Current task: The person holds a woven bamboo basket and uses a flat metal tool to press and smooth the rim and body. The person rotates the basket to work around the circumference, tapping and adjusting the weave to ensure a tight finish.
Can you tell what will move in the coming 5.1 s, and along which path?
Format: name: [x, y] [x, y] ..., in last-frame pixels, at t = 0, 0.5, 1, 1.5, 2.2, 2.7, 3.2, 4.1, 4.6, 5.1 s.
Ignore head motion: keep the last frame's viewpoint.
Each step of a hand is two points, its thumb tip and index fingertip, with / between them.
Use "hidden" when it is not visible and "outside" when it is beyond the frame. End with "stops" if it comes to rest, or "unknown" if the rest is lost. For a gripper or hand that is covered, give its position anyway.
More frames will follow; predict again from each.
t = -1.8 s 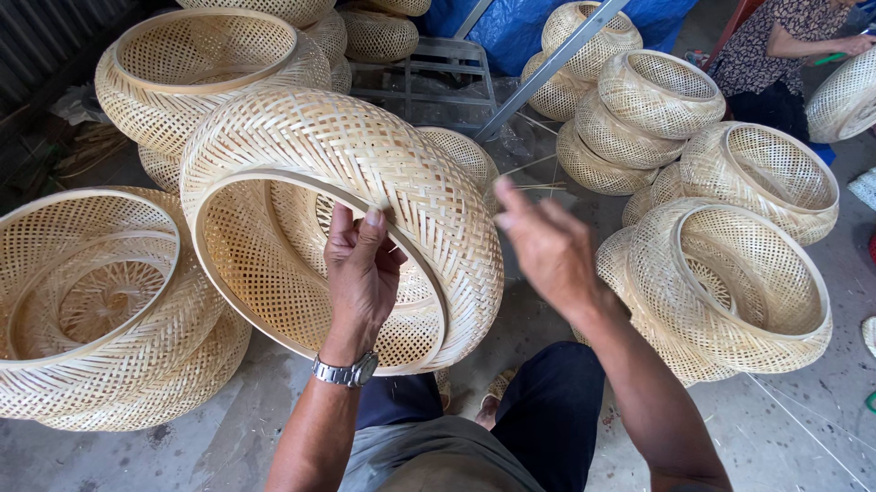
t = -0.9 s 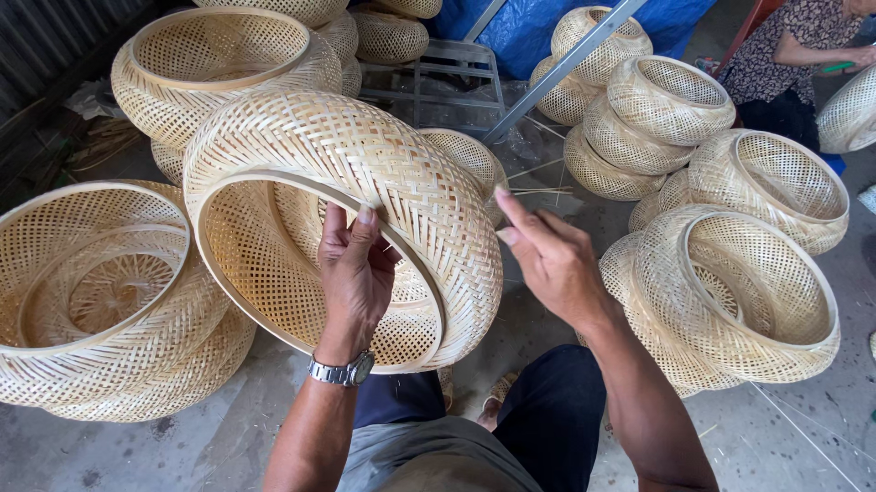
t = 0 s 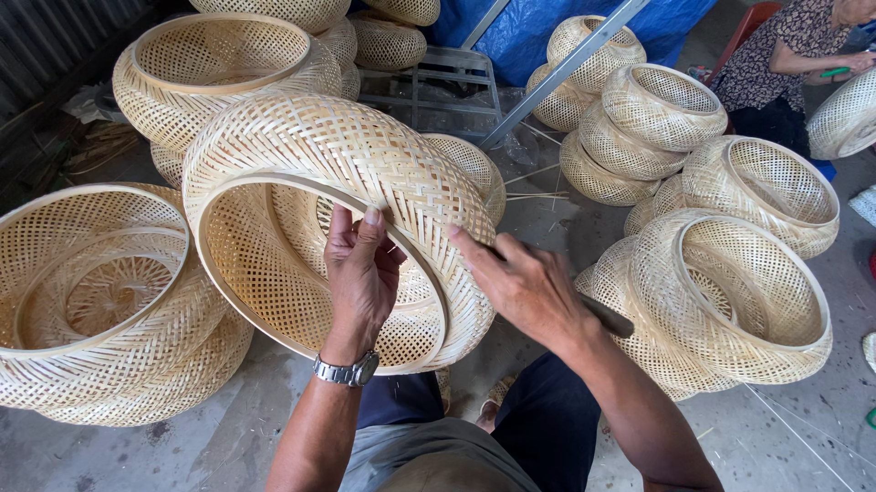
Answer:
round woven bamboo basket: [339, 232] [336, 231] [336, 233] [332, 234] [308, 254] [318, 256] [328, 251] [427, 233] [448, 185] [425, 198]
flat metal knife with wooden handle: [561, 288] [551, 298] [564, 275] [539, 288] [535, 354] [549, 322] [562, 292] [596, 297] [554, 360] [507, 390]
left hand: [372, 214]/[367, 187] [368, 210]/[363, 185] [380, 214]/[377, 191] [380, 217]/[375, 196] [428, 247]/[418, 232] [444, 250]/[433, 236] [442, 251]/[433, 237] [369, 168]/[380, 165] [453, 111]/[463, 115] [428, 140]/[448, 150]
right hand: [472, 268]/[452, 233] [467, 285]/[462, 228] [473, 264]/[466, 204] [465, 283]/[461, 214] [492, 267]/[496, 221] [490, 274]/[497, 231] [519, 237]/[537, 187] [538, 264]/[559, 218] [521, 309]/[536, 282] [475, 339]/[484, 314]

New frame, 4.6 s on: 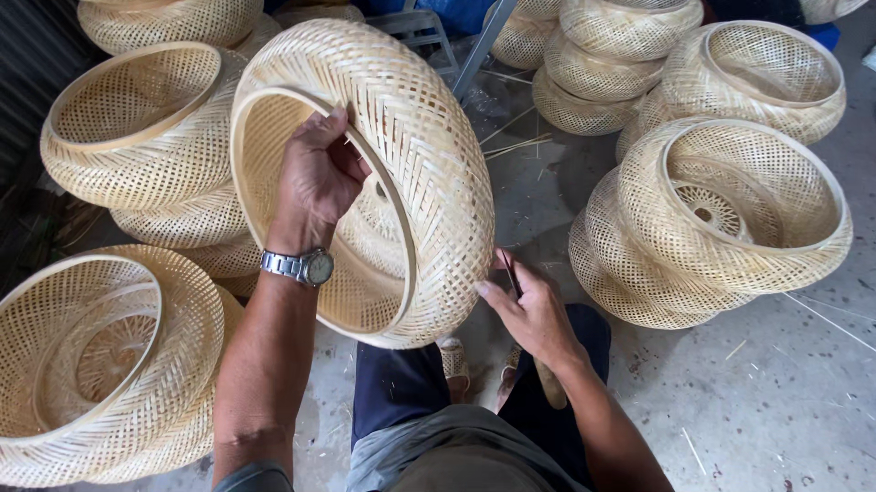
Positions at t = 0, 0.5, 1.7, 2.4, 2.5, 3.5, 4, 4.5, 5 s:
round woven bamboo basket: [363, 183] [353, 200] [312, 229] [307, 229] [307, 229] [290, 234] [288, 233] [293, 234] [337, 227]
flat metal knife with wooden handle: [531, 331] [497, 368] [469, 327] [463, 323] [464, 323] [497, 298] [485, 293] [497, 252] [520, 213]
left hand: [338, 102]/[353, 103] [332, 139]/[361, 141] [393, 253]/[364, 219] [384, 254]/[367, 221] [384, 253]/[367, 221] [364, 249]/[337, 216] [365, 249]/[338, 217] [345, 253]/[346, 231] [207, 195]/[251, 177]
right hand: [485, 288]/[497, 253] [452, 325]/[458, 296] [427, 297]/[423, 273] [419, 295]/[424, 266] [419, 294]/[425, 266] [460, 263]/[460, 242] [435, 269]/[443, 232] [440, 232]/[457, 183] [445, 226]/[451, 158]

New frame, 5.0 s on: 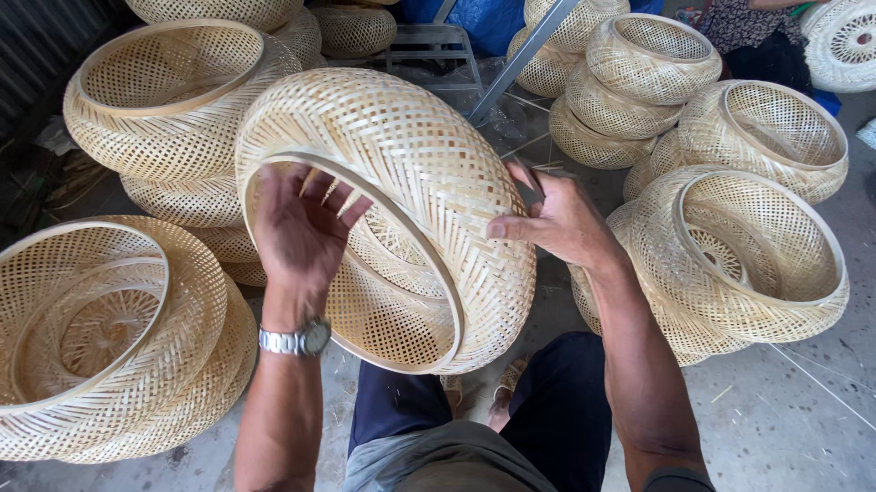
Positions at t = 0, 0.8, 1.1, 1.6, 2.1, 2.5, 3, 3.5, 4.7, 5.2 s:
round woven bamboo basket: [386, 220] [368, 190] [362, 207] [363, 217] [357, 222] [379, 228] [402, 229] [424, 243] [448, 250] [497, 256]
flat metal knife with wooden handle: [561, 232] [524, 330] [532, 343] [542, 284] [525, 269] [575, 246] [573, 215] [580, 250] [610, 191] [706, 279]
left hand: [272, 171]/[314, 160] [406, 201]/[406, 188] [416, 238]/[415, 220] [430, 274]/[427, 249] [436, 284]/[431, 262] [457, 296]/[455, 270] [401, 255]/[396, 212] [451, 231]/[446, 214] [484, 260]/[483, 232] [467, 195]/[483, 194]
right hand: [489, 234]/[498, 171] [482, 301]/[512, 245] [492, 321]/[508, 268] [492, 262]/[498, 235] [466, 251]/[480, 230] [517, 220]/[538, 168] [514, 249]/[542, 161] [522, 232]/[536, 196] [559, 207]/[566, 162] [645, 246]/[650, 208]

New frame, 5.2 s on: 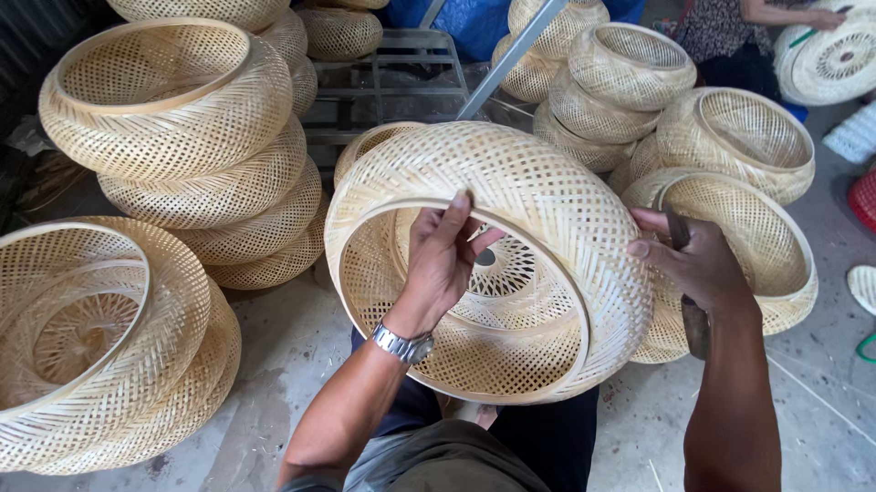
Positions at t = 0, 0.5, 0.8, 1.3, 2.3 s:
round woven bamboo basket: [489, 261] [476, 241] [489, 226] [480, 233] [484, 198]
flat metal knife with wooden handle: [688, 282] [598, 402] [542, 419] [526, 409] [522, 407]
left hand: [459, 201]/[475, 200] [554, 216]/[554, 219] [556, 219]/[551, 234] [473, 147]/[476, 171] [474, 180]/[471, 167]
right hand: [630, 250]/[634, 214] [582, 346]/[584, 320] [522, 364]/[541, 335] [525, 357]/[514, 350] [526, 360]/[509, 357]

